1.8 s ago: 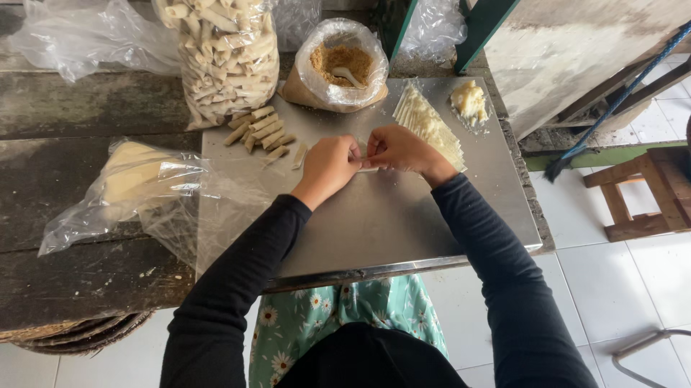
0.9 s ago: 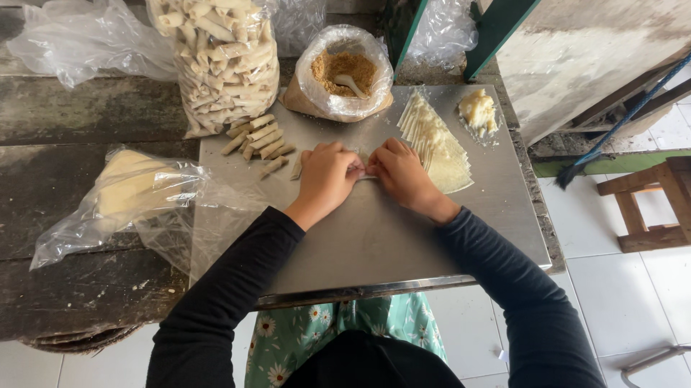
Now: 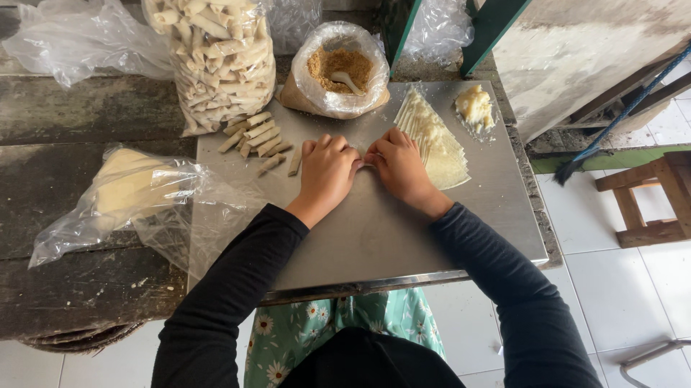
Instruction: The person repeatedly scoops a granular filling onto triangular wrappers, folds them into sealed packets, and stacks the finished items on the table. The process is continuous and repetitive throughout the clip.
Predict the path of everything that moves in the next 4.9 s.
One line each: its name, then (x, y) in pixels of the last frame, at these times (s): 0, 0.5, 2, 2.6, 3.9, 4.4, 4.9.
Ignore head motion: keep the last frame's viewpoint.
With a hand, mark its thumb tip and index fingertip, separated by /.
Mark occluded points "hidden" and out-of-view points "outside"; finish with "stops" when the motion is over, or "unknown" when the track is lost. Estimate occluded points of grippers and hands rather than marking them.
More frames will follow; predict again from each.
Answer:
small white plastic spoon: (343, 79) (343, 79) (343, 79) (343, 79) (343, 79) (337, 63) (335, 58)
triangular pastry wrapper / roll: (363, 163) (362, 168) (365, 150) hidden (273, 181) stops
triangular pastry wrapper / roll: (448, 171) (448, 171) hidden (432, 171) (372, 163) stops
left hand: (362, 162)/(357, 163) (363, 170)/(352, 171) (363, 161)/(361, 148) (273, 117)/(257, 123) (355, 160)/(347, 144) (352, 164)/(348, 148) (350, 164)/(347, 148)
right hand: (369, 157)/(371, 156) (368, 166)/(368, 164) (400, 154)/(395, 142) (434, 180)/(436, 176) (373, 118)/(372, 89) (346, 49)/(347, 49) (342, 42)/(346, 38)

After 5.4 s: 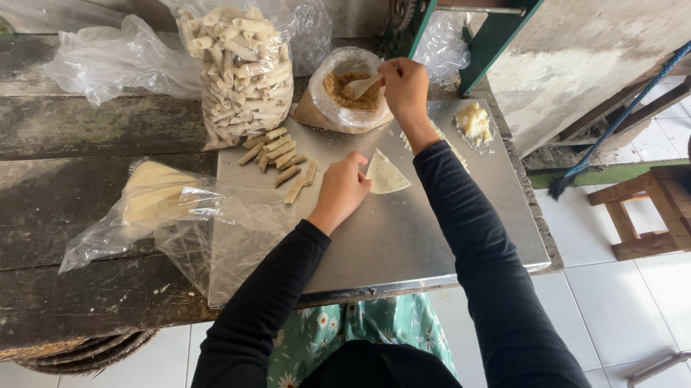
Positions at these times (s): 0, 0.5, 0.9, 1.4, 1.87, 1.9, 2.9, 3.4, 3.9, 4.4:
small white plastic spoon: (364, 85) (400, 137) (400, 175) (407, 178) (354, 97) stops
left hand: (369, 180)/(364, 163) (364, 178)/(363, 164) (365, 179)/(364, 163) (370, 176)/(365, 161) (373, 176)/(368, 165) (374, 176)/(368, 166) (380, 179)/(377, 179) stops
right hand: (386, 64)/(380, 68) (439, 124)/(429, 125) (422, 178)/(418, 174) (430, 198)/(426, 189) (377, 114)/(381, 99) (380, 115)/(384, 102) (400, 180)/(405, 169) (402, 182)/(411, 178) (404, 181)/(412, 179) (392, 184)/(392, 170)

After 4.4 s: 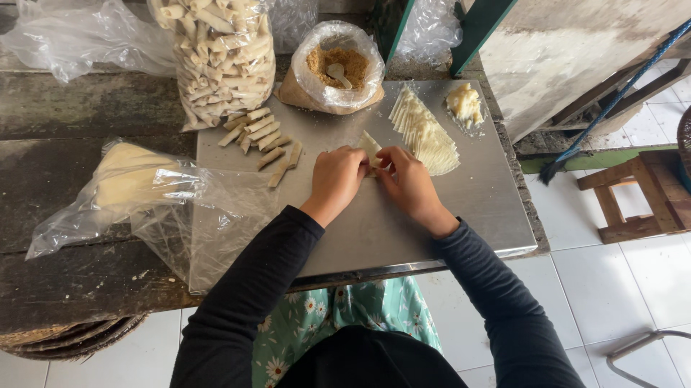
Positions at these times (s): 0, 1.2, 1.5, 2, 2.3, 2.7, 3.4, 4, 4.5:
triangular pastry wrapper / roll: (371, 158) (368, 154) (366, 154) (368, 150) (369, 156) (366, 155) (364, 149) (364, 139) (285, 120)
left hand: (371, 165)/(365, 165) (362, 167)/(357, 167) (366, 157)/(356, 158) (366, 151)/(357, 151) (366, 155)/(361, 154) (363, 154)/(357, 154) (358, 142)/(355, 138) (363, 145)/(361, 139) (292, 125)/(279, 136)
right hand: (380, 170)/(381, 156) (376, 166)/(377, 160) (370, 159)/(378, 155) (377, 148)/(380, 146) (375, 158)/(378, 151) (375, 152)/(378, 149) (379, 153)/(369, 146) (407, 140)/(380, 133) (460, 149)/(433, 159)

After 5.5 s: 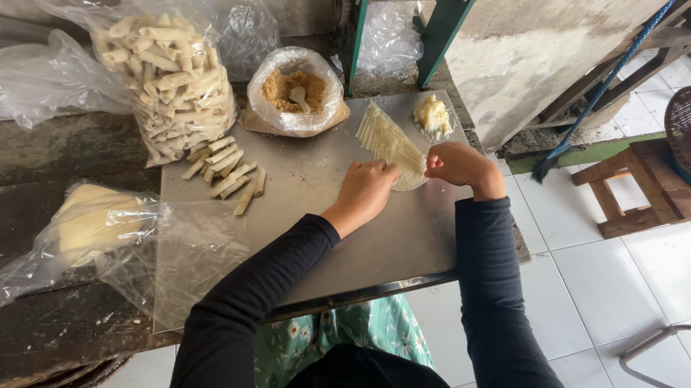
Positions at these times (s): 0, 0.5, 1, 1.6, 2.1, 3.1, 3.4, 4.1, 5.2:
small white plastic spoon: (300, 97) (300, 97) (300, 97) (300, 97) (288, 82) (285, 92) (309, 82) (355, 172) (367, 173)
triangular pastry wrapper / roll: (407, 175) (407, 170) (366, 175) (340, 190) stops
left hand: (386, 183)/(390, 181) (384, 182)/(388, 177) (340, 169)/(341, 169) (330, 194)/(314, 182) (321, 192)/(315, 183) (316, 191)/(311, 176) (319, 195)/(311, 176) (317, 197)/(316, 181) (316, 187)/(317, 179)
right hand: (427, 175)/(433, 169) (425, 161)/(432, 155) (421, 168)/(431, 159) (312, 125)/(315, 101) (296, 77)/(298, 70) (282, 79)/(282, 77) (328, 62)/(321, 63) (388, 161)/(378, 159) (385, 195)/(380, 190)

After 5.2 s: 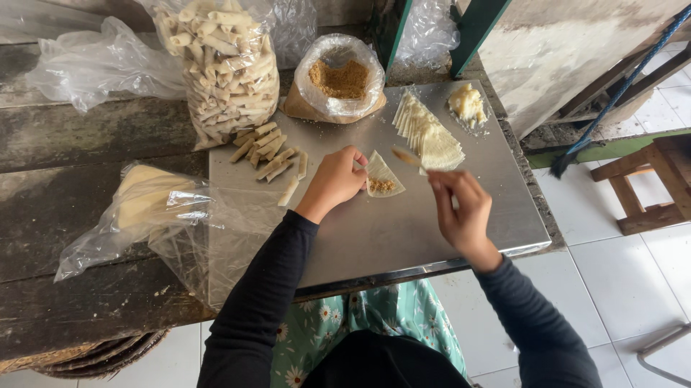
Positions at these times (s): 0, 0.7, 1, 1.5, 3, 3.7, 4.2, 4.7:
small white plastic spoon: (413, 161) (338, 83) stops
triangular pastry wrapper / roll: (381, 178) (381, 177) (381, 176) (377, 173) (374, 178) (375, 175) (372, 168) (373, 165)
left hand: (362, 173)/(362, 165) (370, 180)/(366, 171) (369, 178)/(367, 178) (371, 178)/(368, 179) (375, 188)/(361, 184) (374, 182)/(366, 181) (373, 170)/(365, 169) (370, 166)/(364, 167)
right hand: (438, 180)/(433, 175) (399, 184)/(409, 173) (399, 189)/(405, 186) (384, 189)/(381, 179) (384, 186)/(385, 179) (382, 184)/(384, 175) (381, 173)/(381, 169) (384, 167)/(385, 162)

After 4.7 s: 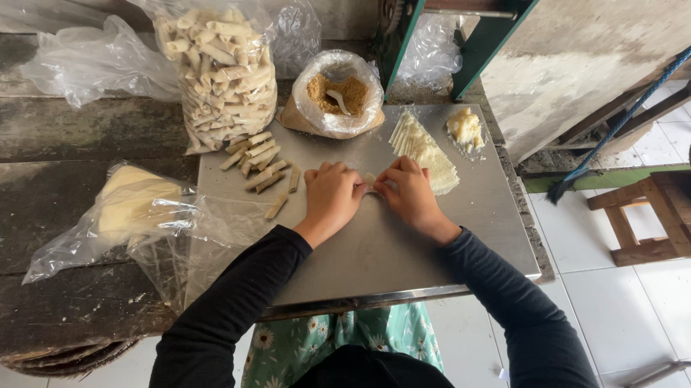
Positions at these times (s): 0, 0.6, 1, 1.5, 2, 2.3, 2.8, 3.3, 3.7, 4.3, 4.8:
triangular pastry wrapper / roll: (368, 185) (369, 190) (365, 187) (364, 171) (365, 171) (368, 170) (371, 160) (373, 162) (375, 162) (377, 162) (375, 155)
left hand: (365, 187)/(359, 188) (365, 191)/(360, 191) (360, 182)/(355, 174) (358, 183)/(361, 169) (363, 181)/(359, 168) (363, 173)/(366, 167) (368, 165)/(368, 157) (372, 164)/(370, 156) (372, 165)/(371, 157) (379, 167)/(377, 156) (371, 159)/(373, 151)
right hand: (378, 189)/(380, 184) (377, 191)/(377, 185) (392, 196)/(370, 186) (400, 180)/(369, 152) (400, 180)/(383, 164) (487, 154)/(461, 136) (486, 165)/(459, 146) (470, 153)/(449, 143) (386, 176)/(385, 155) (389, 169)/(388, 155) (407, 162)/(400, 154)

